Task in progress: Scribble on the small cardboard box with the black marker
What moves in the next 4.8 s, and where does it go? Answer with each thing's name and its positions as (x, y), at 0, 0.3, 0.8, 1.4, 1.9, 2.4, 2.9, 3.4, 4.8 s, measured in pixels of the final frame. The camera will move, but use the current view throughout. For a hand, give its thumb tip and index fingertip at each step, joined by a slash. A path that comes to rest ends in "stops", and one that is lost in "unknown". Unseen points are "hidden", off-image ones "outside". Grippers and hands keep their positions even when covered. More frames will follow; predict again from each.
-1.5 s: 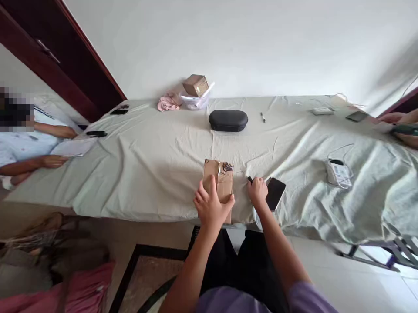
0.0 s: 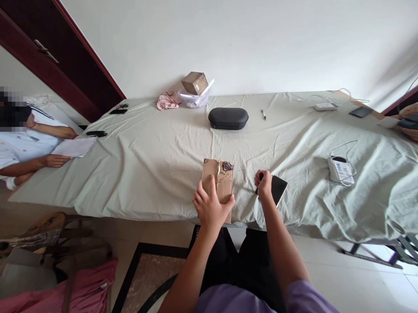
small cardboard box with black scribbles: (217, 185) (218, 185) (218, 185) (218, 186) (217, 190) (212, 187) (213, 188) (211, 188) (239, 203)
black marker: (259, 183) (256, 180) (252, 176) hidden hidden hidden hidden hidden hidden
black smartphone with light rim: (278, 190) (278, 190) (278, 190) (272, 188) (249, 189) (232, 193) (236, 195) (231, 194) (272, 194)
left hand: (227, 195)/(210, 176) (228, 195)/(211, 177) (227, 195)/(210, 177) (228, 196)/(210, 178) (216, 198)/(210, 184) (211, 200)/(208, 187) (210, 200)/(208, 187) (211, 201)/(208, 187) (213, 208)/(218, 206)
right hand: (261, 168)/(259, 177) (258, 169)/(256, 176) (252, 163)/(250, 169) (264, 187)/(276, 185) (266, 182)/(244, 178) (243, 181)/(227, 180) (245, 183)/(227, 182) (240, 184)/(227, 181) (260, 198)/(248, 192)

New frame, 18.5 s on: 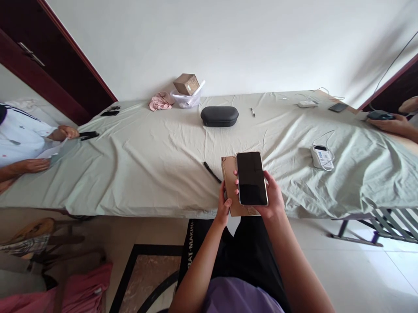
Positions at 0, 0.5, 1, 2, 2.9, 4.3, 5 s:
small cardboard box with black scribbles: (232, 185) (230, 185) (236, 186) (233, 183) (243, 185) (248, 189) (244, 180)
black smartphone with light rim: (251, 178) (248, 181) (261, 182) stops
left hand: (230, 197)/(226, 180) (230, 197)/(225, 181) (230, 196)/(225, 183) (220, 193)/(224, 185) (214, 176)/(222, 179) unknown
right hand: (260, 169)/(238, 167) (255, 173)/(236, 173) (271, 171)/(252, 169) (265, 183)/(262, 178) (269, 173)/(255, 171) (257, 196)/(270, 167) unknown

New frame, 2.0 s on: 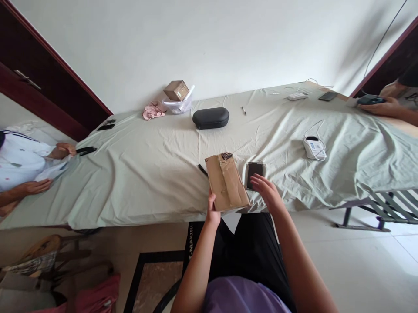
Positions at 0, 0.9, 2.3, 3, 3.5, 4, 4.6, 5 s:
small cardboard box with black scribbles: (226, 183) (233, 184) (236, 187) (234, 179) (241, 188) (238, 191) (228, 192) (239, 191)
left hand: (213, 193)/(217, 185) (202, 177)/(213, 180) unknown
right hand: (256, 179)/(255, 175) (256, 169)/(245, 169) (243, 193)/(257, 164) unknown

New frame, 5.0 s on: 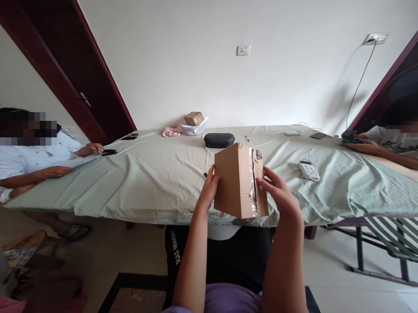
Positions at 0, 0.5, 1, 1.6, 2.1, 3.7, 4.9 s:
small cardboard box with black scribbles: (240, 181) (238, 172) (235, 188) (245, 180) (241, 189) (240, 185) (238, 178)
black marker: (206, 176) (206, 176) (206, 176) (206, 176) (206, 176) (206, 176) (195, 170)
left hand: (218, 175)/(215, 165) (223, 172)/(213, 157) (221, 186)/(225, 175) (218, 173)/(214, 158) (230, 192)/(218, 169) (238, 181)/(227, 163) (235, 183)/(226, 171)
right hand: (257, 178)/(257, 163) (253, 185)/(250, 175) (259, 172)/(258, 164) (254, 195)/(251, 179) (257, 198)/(251, 174) (253, 175)/(248, 180) (191, 171)/(194, 170)

